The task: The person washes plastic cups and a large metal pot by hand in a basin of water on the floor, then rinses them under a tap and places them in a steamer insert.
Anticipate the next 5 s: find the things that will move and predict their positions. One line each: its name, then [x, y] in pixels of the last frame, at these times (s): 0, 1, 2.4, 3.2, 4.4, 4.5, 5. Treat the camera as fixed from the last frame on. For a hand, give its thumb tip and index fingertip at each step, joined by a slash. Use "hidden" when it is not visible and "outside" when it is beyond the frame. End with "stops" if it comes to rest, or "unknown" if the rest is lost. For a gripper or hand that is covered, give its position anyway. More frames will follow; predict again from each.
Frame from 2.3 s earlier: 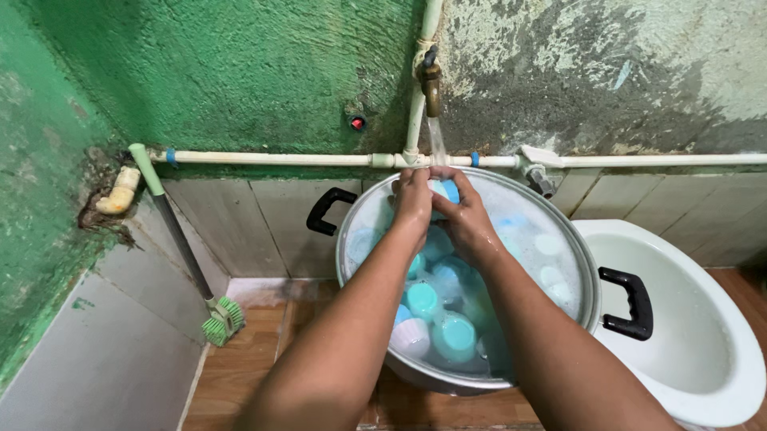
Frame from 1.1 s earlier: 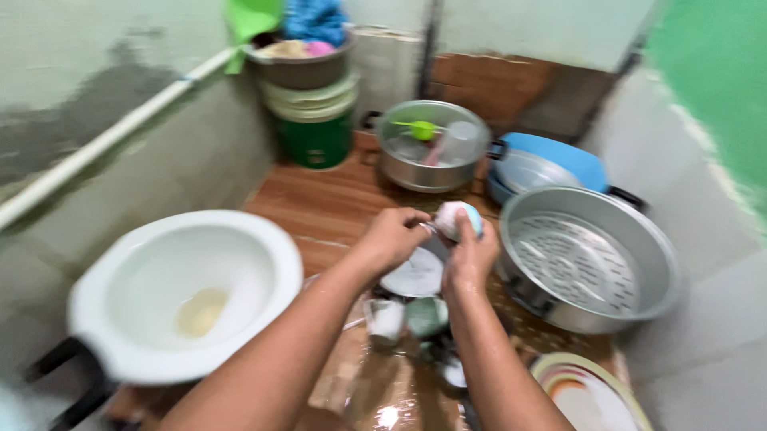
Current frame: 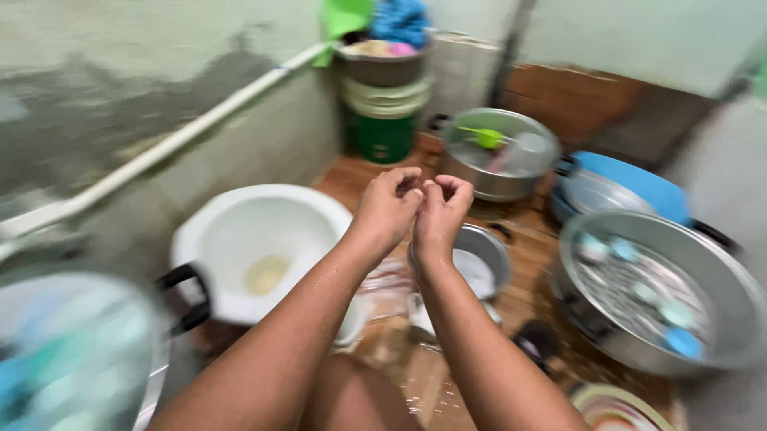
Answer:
left hand: [416, 191]/[415, 172] outside outside outside outside [9, 419]/[33, 407] outside
right hand: [431, 181]/[442, 178] outside outside outside outside outside outside

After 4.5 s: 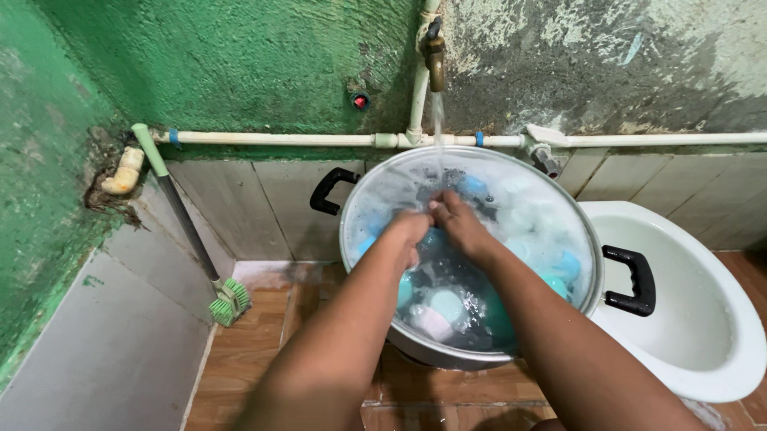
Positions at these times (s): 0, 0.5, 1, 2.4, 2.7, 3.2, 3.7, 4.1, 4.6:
stack of teal and blue plastic cups: hidden [430, 214] [437, 215] [441, 166] [454, 164] [450, 166] [502, 152] outside outside
left hand: [439, 214]/[441, 217] [422, 182]/[429, 192] [433, 202]/[411, 205] [456, 146]/[439, 139] [450, 131]/[447, 138] [438, 132]/[438, 134] [465, 122]/[468, 123] [722, 198]/[733, 200] outside
right hand: [434, 205]/[432, 205] [426, 215]/[425, 196] [440, 227]/[434, 201] [454, 176]/[468, 153] [470, 155]/[459, 134] [445, 148]/[449, 142] [522, 131]/[499, 129] outside outside

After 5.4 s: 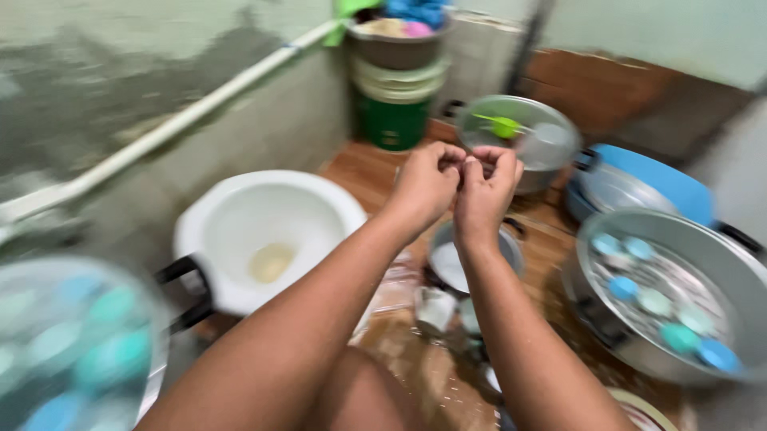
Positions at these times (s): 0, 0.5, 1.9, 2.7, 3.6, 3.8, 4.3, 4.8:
left hand: [457, 161]/[462, 155] [84, 230]/[88, 217] [22, 382]/outside [1, 384]/outside outside outside outside outside
right hand: [472, 161]/[479, 155] [102, 220]/[106, 212] [23, 387]/outside [100, 329]/[65, 308] outside outside outside outside

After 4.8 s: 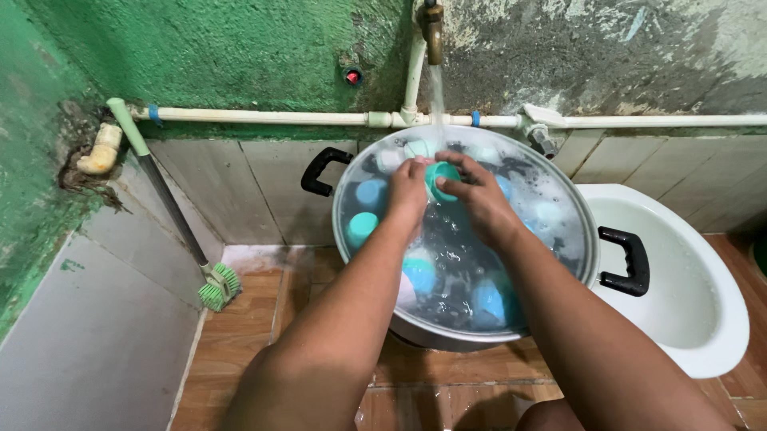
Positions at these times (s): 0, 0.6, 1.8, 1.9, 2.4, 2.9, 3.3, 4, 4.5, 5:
stack of mint and teal plastic cups: [441, 181] [444, 192] [441, 151] [449, 143] [450, 136] [460, 139] [627, 145] outside outside outside
left hand: [421, 157]/[433, 162] [428, 160]/[430, 169] [445, 133]/[430, 133] [434, 121]/[436, 125] [441, 113]/[442, 117] [451, 89]/[440, 93] [628, 87]/[603, 97] outside outside outside
right hand: [440, 182]/[438, 157] [460, 201]/[449, 178] [436, 163]/[437, 128] [445, 140]/[443, 121] [433, 143]/[449, 120] [470, 107]/[457, 104] [669, 125]/[643, 105] outside outside outside

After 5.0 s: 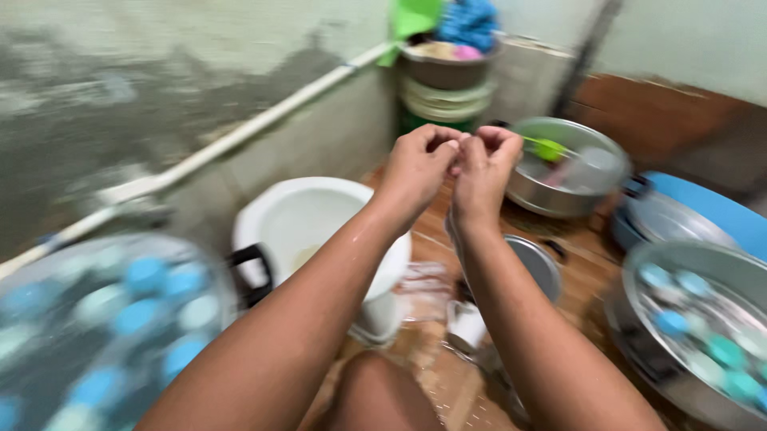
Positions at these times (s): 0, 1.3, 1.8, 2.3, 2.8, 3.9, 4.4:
stack of pale pink and mint plastic cups: hidden [27, 359] [51, 360] [60, 355] [50, 362] [31, 368] [66, 364]
left hand: [457, 141]/[464, 140] [38, 341]/[31, 352] [53, 332]/[58, 333] [67, 352]/[62, 342] [40, 338]/[60, 334] [24, 343]/[46, 338] [82, 340]/[87, 336]
right hand: [471, 135]/[484, 129] [66, 355]/[78, 318] [79, 324]/[87, 311] [103, 320]/[101, 308] [70, 338]/[63, 323] [30, 347]/[17, 338] [76, 379]/[37, 362]

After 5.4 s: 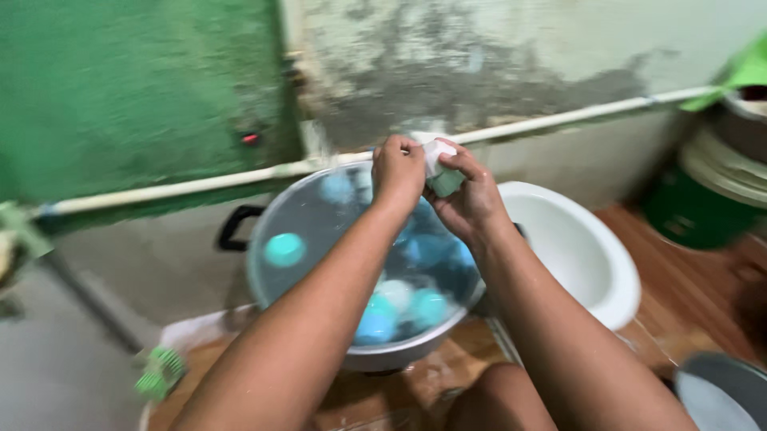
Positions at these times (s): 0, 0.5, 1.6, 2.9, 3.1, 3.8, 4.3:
stack of pale pink and mint plastic cups: [441, 168] outside outside hidden hidden hidden hidden
bunch of teal, mint and blue plastic cups: hidden hidden hidden [356, 230] [354, 220] [369, 230] [372, 236]
left hand: [417, 146]/[413, 146] outside outside [353, 235]/[346, 222] [340, 231]/[338, 213] [357, 217]/[356, 217] [363, 228]/[358, 226]
right hand: [447, 157]/[438, 139] outside outside [391, 228]/[376, 208] [371, 221]/[374, 212] [372, 223]/[359, 209] [372, 228]/[364, 226]

